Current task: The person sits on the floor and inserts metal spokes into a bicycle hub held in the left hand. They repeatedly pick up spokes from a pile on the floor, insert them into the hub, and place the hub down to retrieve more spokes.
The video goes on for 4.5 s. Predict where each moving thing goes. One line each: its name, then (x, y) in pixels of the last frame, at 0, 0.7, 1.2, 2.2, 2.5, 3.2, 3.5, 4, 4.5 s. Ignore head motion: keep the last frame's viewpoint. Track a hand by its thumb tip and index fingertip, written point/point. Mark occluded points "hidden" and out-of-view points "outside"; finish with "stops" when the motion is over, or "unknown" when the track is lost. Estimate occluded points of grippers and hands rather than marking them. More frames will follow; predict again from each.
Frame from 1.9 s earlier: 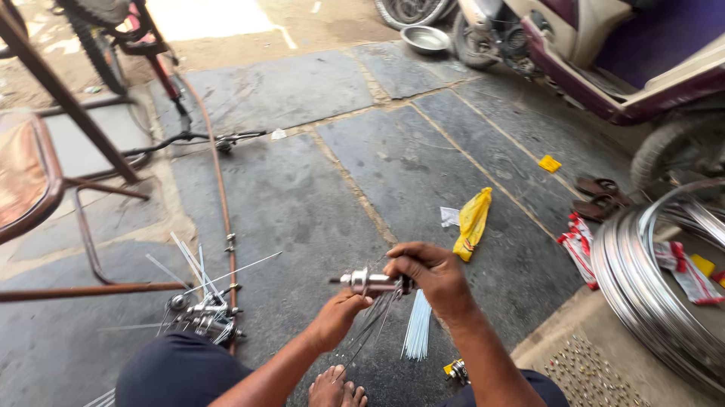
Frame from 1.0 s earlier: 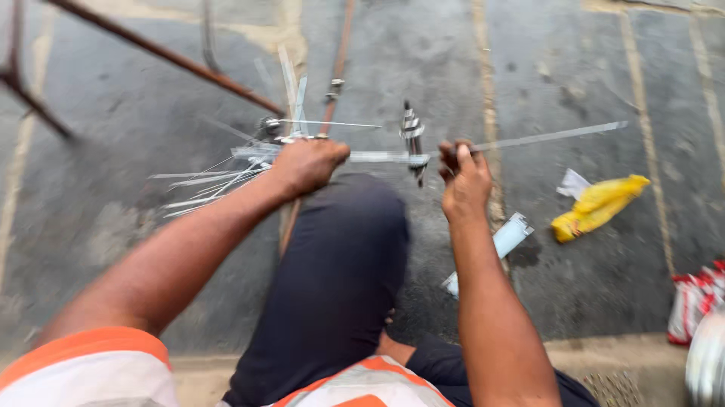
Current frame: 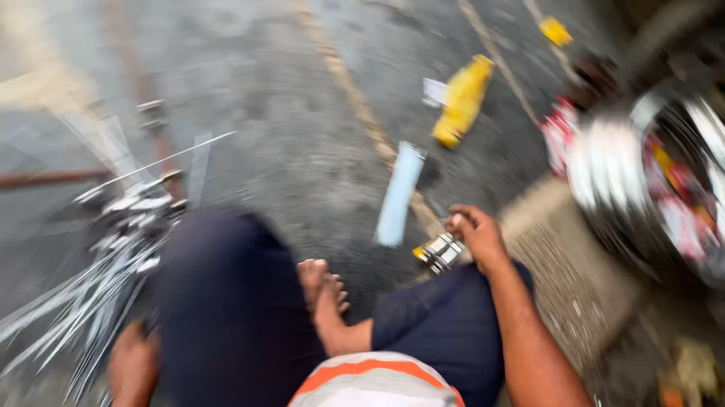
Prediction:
steel bicycle hub with sprocket: (435, 249) (435, 249) (435, 249) (447, 231) (426, 224) (470, 181) (505, 148) (402, 139) (417, 156)
left hand: (215, 293)/(206, 286) (326, 264)/(319, 254) (399, 215)/(395, 198) (453, 259)/(453, 241) (425, 240)/(421, 240) (563, 200)/(547, 201) (521, 170)/(496, 167) (423, 127)/(424, 128) (438, 143)/(426, 148)
right hand: (457, 218)/(452, 209) outside (509, 358)/(515, 357) (499, 350)/(500, 341) (502, 344)/(501, 336) (503, 236)/(506, 217) (460, 189)/(467, 175) (400, 201)/(408, 207) (429, 196)/(432, 199)

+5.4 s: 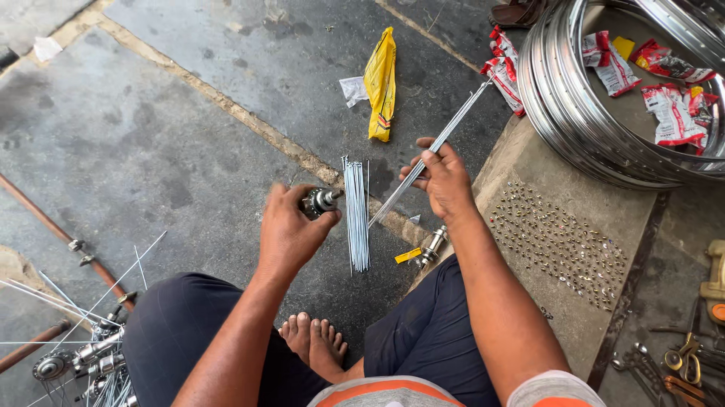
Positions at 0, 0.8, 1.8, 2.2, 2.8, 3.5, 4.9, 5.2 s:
steel bicycle hub with sprocket: (318, 202) (337, 210) (342, 215) (336, 210) (339, 208) stops
small bunch of metal spokes: (429, 154) (477, 137) (426, 130) (327, 172) (438, 141) hidden (375, 221) (446, 138)
left hand: (333, 216)/(313, 197) (350, 225)/(353, 202) (357, 230)/(360, 209) (350, 227)/(349, 200) (352, 221)/(343, 202) (353, 223)/(342, 194) (359, 231)/(343, 193) (360, 231)/(345, 194)
right hand: (421, 152)/(414, 142) (430, 159)/(429, 144) (409, 131)/(412, 115) (353, 199)/(355, 187) (406, 162)/(406, 142) (363, 202)/(366, 188) (378, 220)/(378, 209) (422, 151)/(414, 138)

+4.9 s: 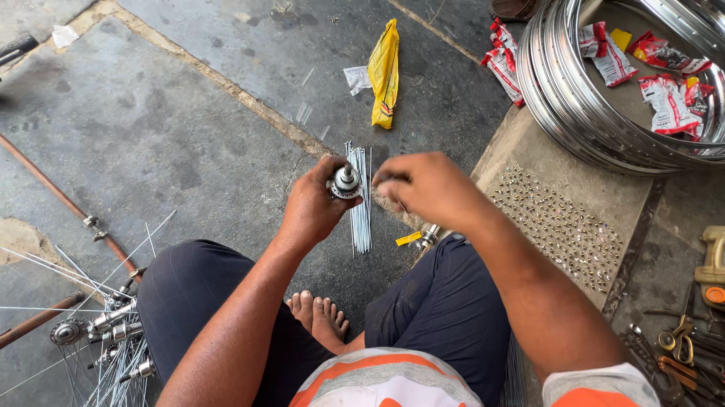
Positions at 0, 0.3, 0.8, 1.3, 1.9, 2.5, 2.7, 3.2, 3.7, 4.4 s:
small bunch of metal spokes: (379, 187) (447, 96) (400, 100) (401, 106) (456, 97) (438, 94) (426, 92) (422, 95) (409, 185) (446, 76)
left hand: (363, 200)/(348, 163) (364, 200)/(350, 163) (368, 202)/(350, 170) (369, 201)/(350, 169) (369, 199)/(342, 177) (368, 199)/(340, 175) (368, 197)/(341, 173) (369, 196)/(341, 176) stops
right hand: (382, 184)/(382, 175) (425, 107)/(417, 98) (386, 127)/(382, 114) (379, 126)/(377, 118) (423, 108)/(427, 98) (399, 113)/(404, 101) (392, 117)/(395, 106) (390, 113)/(395, 104) (385, 172)/(385, 167) (416, 92)/(411, 88)

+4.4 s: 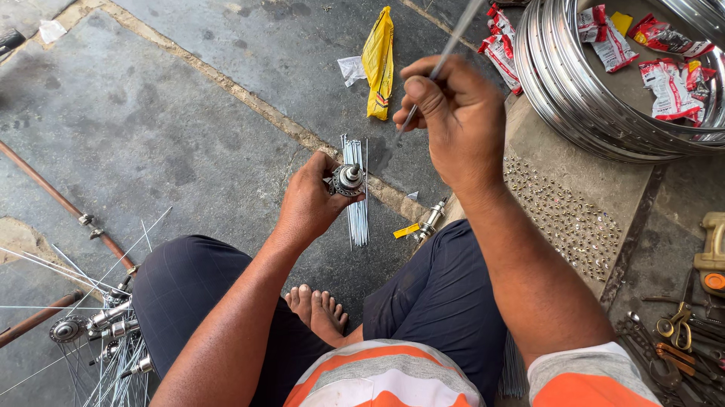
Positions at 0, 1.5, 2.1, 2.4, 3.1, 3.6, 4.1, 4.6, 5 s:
steel bicycle hub with sprocket: (349, 179) (349, 176) (353, 175) (341, 168) (327, 154) (331, 159) (336, 155) stops
small bunch of metal spokes: (439, 66) (456, 94) (371, 117) hidden hidden hidden hidden hidden hidden
small bunch of metal spokes: hidden hidden hidden hidden hidden (380, 155) (497, 69) (486, 55) (485, 51)
left hand: (365, 199)/(335, 175) (362, 194)/(338, 172) (355, 187)/(337, 172) (343, 181)/(328, 169) (330, 167)/(314, 165) (330, 171)/(315, 169) (331, 167)/(321, 169) stops
right hand: (409, 83)/(404, 79) (463, 76)/(459, 71) (364, 134)/(373, 132) (378, 169)/(384, 162) (355, 177)/(363, 178) (377, 158)/(380, 146) (468, 82)/(466, 71) (438, 76)/(444, 59) (443, 72)/(448, 57)

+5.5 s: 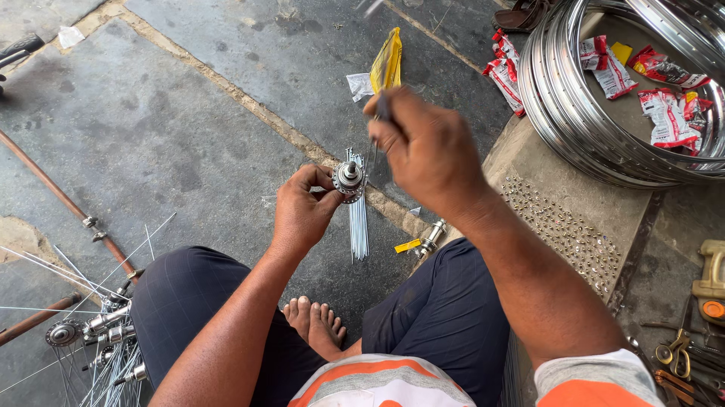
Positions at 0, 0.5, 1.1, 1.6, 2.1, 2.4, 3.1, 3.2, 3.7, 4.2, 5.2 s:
steel bicycle hub with sprocket: (349, 177) (351, 178) (354, 180) (352, 178) (353, 174) (352, 173) (353, 169) (353, 171) (335, 170) (359, 180) (392, 180)
small bunch of metal spokes: (382, 104) (466, 95) (438, 94) (371, 188) (476, 98) (468, 96) (404, 203) (430, 110) hidden hidden outside
left hand: (346, 191)/(330, 191) (348, 192)/(333, 191) (348, 193)/(334, 192) (345, 191)/(333, 190) (345, 190)/(333, 191) (346, 189)/(334, 190) (344, 185)/(334, 186) (345, 185)/(334, 187) (326, 183)/(319, 181) (352, 190)/(344, 187) (388, 263)/(365, 234)
right hand: (373, 120)/(376, 116) (437, 107)/(434, 100) (415, 102)/(414, 95) (378, 197)/(384, 191) (453, 98)/(447, 99) (432, 105)/(434, 104) (386, 181)/(384, 185) (420, 133)/(415, 137) (367, 197)/(372, 192) (364, 173)/(364, 164) (426, 154)/(412, 143)

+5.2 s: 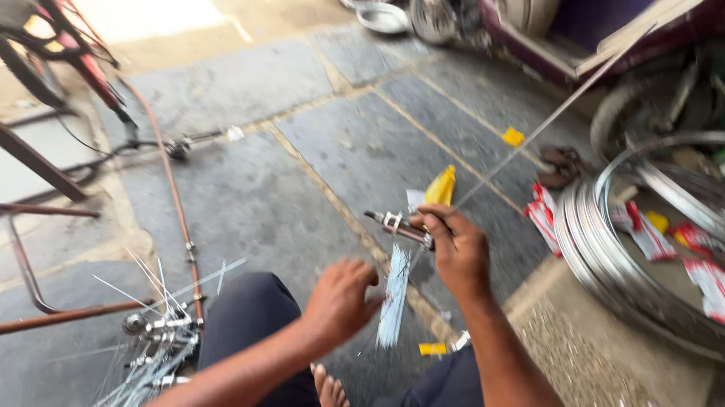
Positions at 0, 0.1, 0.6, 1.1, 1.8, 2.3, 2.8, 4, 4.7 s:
steel bicycle hub with sprocket: (402, 230) (388, 221) (347, 180) (198, 325) (168, 318) hidden hidden hidden hidden
steel bicycle hub with sprocket: (460, 341) (460, 341) (460, 341) (460, 341) (460, 341) (460, 341) (460, 341) (430, 298) (372, 278)
small bunch of metal spokes: (532, 136) (532, 102) (464, 138) (270, 261) hidden hidden hidden hidden hidden
left hand: (390, 300)/(376, 272) (396, 299)/(371, 246) (326, 216)/(325, 213) (172, 368)/(179, 354) (154, 333)/(143, 331) (304, 336)/(295, 326) (334, 333)/(329, 323) (430, 304)/(417, 295) (360, 265)/(362, 270)
right hand: (428, 215)/(420, 207) (414, 209)/(407, 202) (379, 174)/(371, 167) (309, 215)/(301, 207) (437, 251)/(436, 243) outside outside outside/(529, 406) outside

